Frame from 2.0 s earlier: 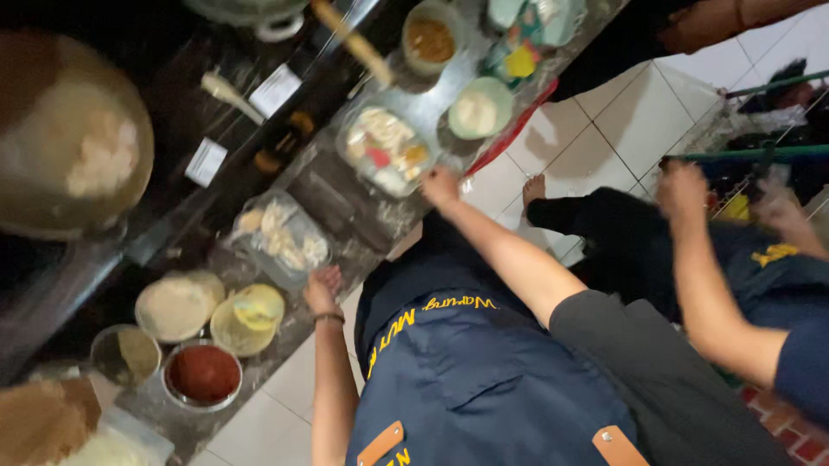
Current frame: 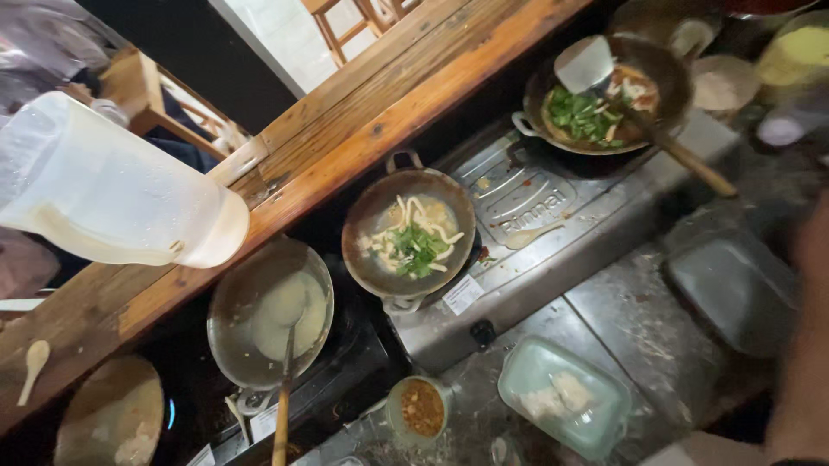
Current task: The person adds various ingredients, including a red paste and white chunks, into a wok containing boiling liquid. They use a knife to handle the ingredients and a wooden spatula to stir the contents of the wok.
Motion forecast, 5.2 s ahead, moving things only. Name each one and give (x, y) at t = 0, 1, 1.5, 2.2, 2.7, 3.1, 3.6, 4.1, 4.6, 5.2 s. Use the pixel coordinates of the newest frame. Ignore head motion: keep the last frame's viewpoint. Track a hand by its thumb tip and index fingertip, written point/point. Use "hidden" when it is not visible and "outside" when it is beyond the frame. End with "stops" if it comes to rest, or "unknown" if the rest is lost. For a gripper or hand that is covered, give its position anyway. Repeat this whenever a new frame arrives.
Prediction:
thin red-brown stick: hidden hidden (271, 436) (295, 437) outside outside stops
left hand: (409, 375)/(397, 368) outside outside/(258, 458) outside outside outside outside outside outside outside
right hand: (790, 192)/(800, 194) outside (240, 448)/(244, 443) (268, 447)/(268, 447) outside outside outside outside outside outside

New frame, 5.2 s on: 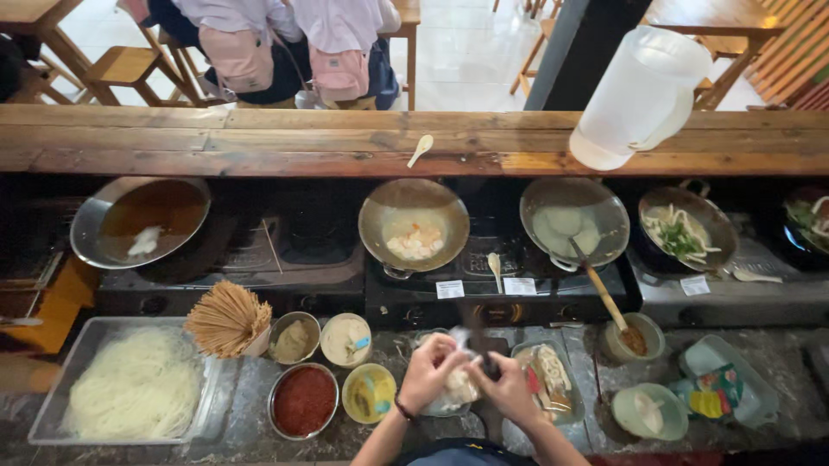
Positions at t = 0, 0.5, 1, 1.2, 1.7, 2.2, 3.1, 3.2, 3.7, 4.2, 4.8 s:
kitchen knife with dark handle: (477, 339) (531, 320) (644, 348) (611, 377) (601, 395) outside outside outside outside outside (488, 374)
knotted plastic bag of white chunks: (456, 352) (462, 367) (434, 240) (422, 219) (419, 216) outside hidden hidden hidden hidden hidden
small plastic bag of pale chunks: (442, 369) (442, 369) (442, 369) (442, 369) (442, 369) (442, 369) (442, 369) (442, 369) (442, 369) (447, 376) (465, 381)
left hand: (463, 354)/(459, 346) (463, 379)/(458, 373) (419, 246)/(421, 228) (413, 208)/(411, 204) (408, 205)/(401, 208) outside outside outside (542, 422)/(538, 424) (443, 374)/(437, 378) (462, 373)/(464, 363)
right hand: (467, 367)/(474, 369) (510, 326)/(514, 345) (602, 358)/(604, 368) (578, 393)/(574, 397) (558, 416)/(557, 421) outside outside outside outside (544, 455)/(553, 458) (487, 384)/(506, 393)

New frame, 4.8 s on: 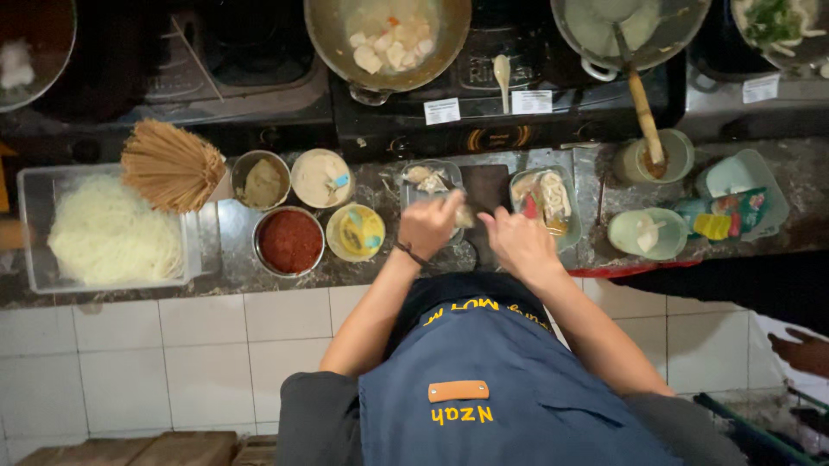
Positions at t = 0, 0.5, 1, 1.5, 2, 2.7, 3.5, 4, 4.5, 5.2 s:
kitchen knife with dark handle: (484, 214) (542, 203) (540, 140) (675, 107) (621, 178) (605, 212) (635, 237) (594, 288) (644, 308) (636, 321)
small plastic bag of pale chunks: (459, 214) (431, 190) (467, 176) (450, 232) (387, 5) outside outside (581, 284) hidden hidden
left hand: (455, 204)/(458, 194) (410, 181)/(414, 171) (465, 178)/(459, 156) (463, 236)/(466, 235) (406, 6)/(401, 4) outside outside (574, 283)/(576, 277) (518, 278)/(516, 273) (406, 154)/(404, 171)
right hand: (482, 216)/(503, 224) (533, 205)/(539, 203) (494, 170)/(493, 178) (648, 104)/(649, 122) (580, 194)/(579, 200) (568, 226)/(568, 229) (602, 254)/(600, 257) (588, 299)/(595, 292) (655, 281)/(649, 284) (617, 317)/(616, 319)

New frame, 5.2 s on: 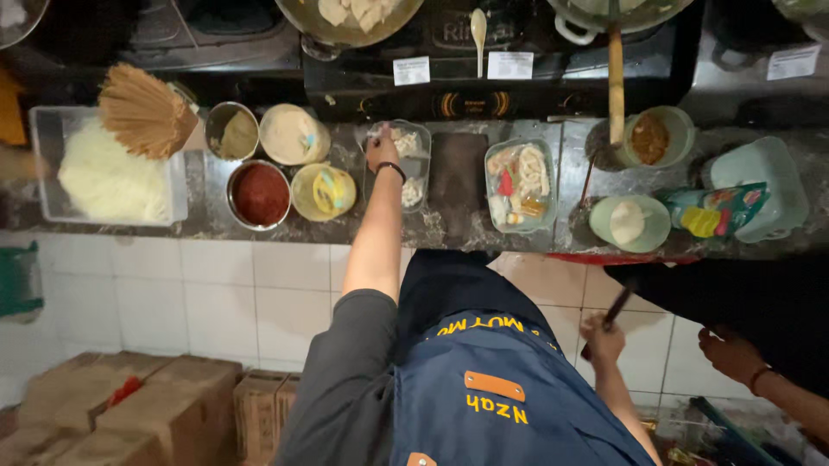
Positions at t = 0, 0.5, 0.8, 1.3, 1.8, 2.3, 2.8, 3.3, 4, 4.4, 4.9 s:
kitchen knife with dark handle: (613, 312) (490, 214) (424, 157) (403, 146) (409, 129) (398, 107) (457, 98) (480, 96) (562, 116) (579, 155) (554, 151)
knotted plastic bag of beige chunks: (381, 133) (407, 135) (368, 132) (338, 115) (331, 95) (363, 141) (385, 156) (383, 142) outside outside outside
left hand: (384, 115)/(385, 132) (394, 121)/(413, 128) (363, 108)/(366, 115) (343, 103)/(344, 105) (354, 97)/(349, 104) (375, 142)/(376, 143) (390, 146)/(383, 117) (396, 147)/(394, 144) outside outside outside
right hand: (594, 305)/(593, 307) (476, 214)/(485, 209) (440, 181)/(452, 172) (429, 179)/(446, 175) (428, 161)/(451, 167) (430, 141)/(443, 145) (422, 139)/(422, 134) (443, 121)/(446, 132) (522, 127)/(522, 133) (538, 160)/(540, 167) (510, 176)/(512, 177)

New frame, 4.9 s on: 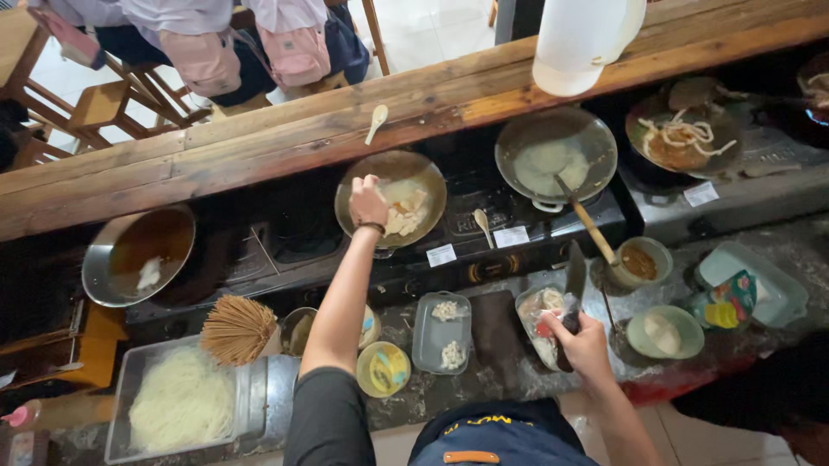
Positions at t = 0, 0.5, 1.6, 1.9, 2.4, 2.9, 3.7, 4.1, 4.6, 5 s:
kitchen knife with dark handle: (573, 291) (580, 365) (705, 435) outside (646, 416) (650, 421) (550, 332) (575, 331) (630, 318) (642, 293)
knotted plastic bag of beige chunks: (376, 197) (555, 392) hidden hidden hidden hidden hidden hidden hidden hidden
plastic bag of red and yellow pieces: (559, 339) (559, 339) (559, 339) (559, 339) (559, 339) (559, 339) (526, 329) (524, 377) (592, 352) (619, 341)
left hand: (378, 181)/(378, 180) (557, 394)/(552, 396) (491, 358)/(480, 350) (564, 362)/(559, 351) (563, 332)/(552, 327) (545, 322)/(540, 318) (535, 331)/(523, 323) (514, 366)/(520, 360) (574, 339)/(576, 334) (606, 327)/(616, 321)
right hand: (547, 318)/(548, 319) (562, 407)/(580, 385) (671, 417)/(679, 419) outside (646, 434)/(649, 428) (652, 442)/(655, 436) (575, 352)/(568, 340) (575, 363)/(579, 355) (613, 350)/(624, 346) (629, 325)/(639, 323)

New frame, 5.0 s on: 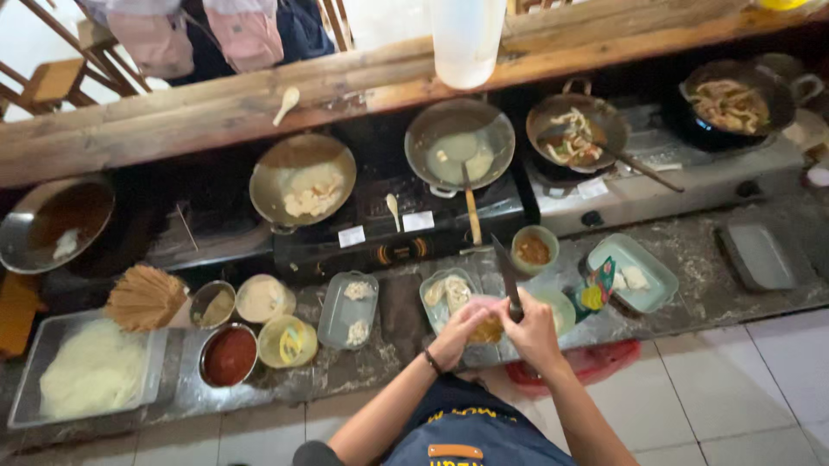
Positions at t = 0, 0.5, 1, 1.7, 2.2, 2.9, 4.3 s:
kitchen knife with dark handle: (508, 278) (483, 310) (494, 294) (449, 321) (494, 318) (534, 336) (576, 433)
plastic bag of red and yellow pieces: (484, 322) (451, 289) (483, 300) (458, 336) (372, 242) (449, 157) hidden
left hand: (483, 311)/(495, 306) (446, 271)/(455, 275) (475, 294)/(478, 276) (465, 340)/(472, 338) (372, 247)/(373, 228) (452, 150)/(451, 148) (459, 334)/(458, 325)
right hand: (493, 307)/(504, 306) (497, 329)/(512, 332) (490, 293)/(507, 303) (469, 335)/(474, 330) (488, 345)/(489, 342) (520, 357)/(520, 367) (557, 430)/(557, 451)

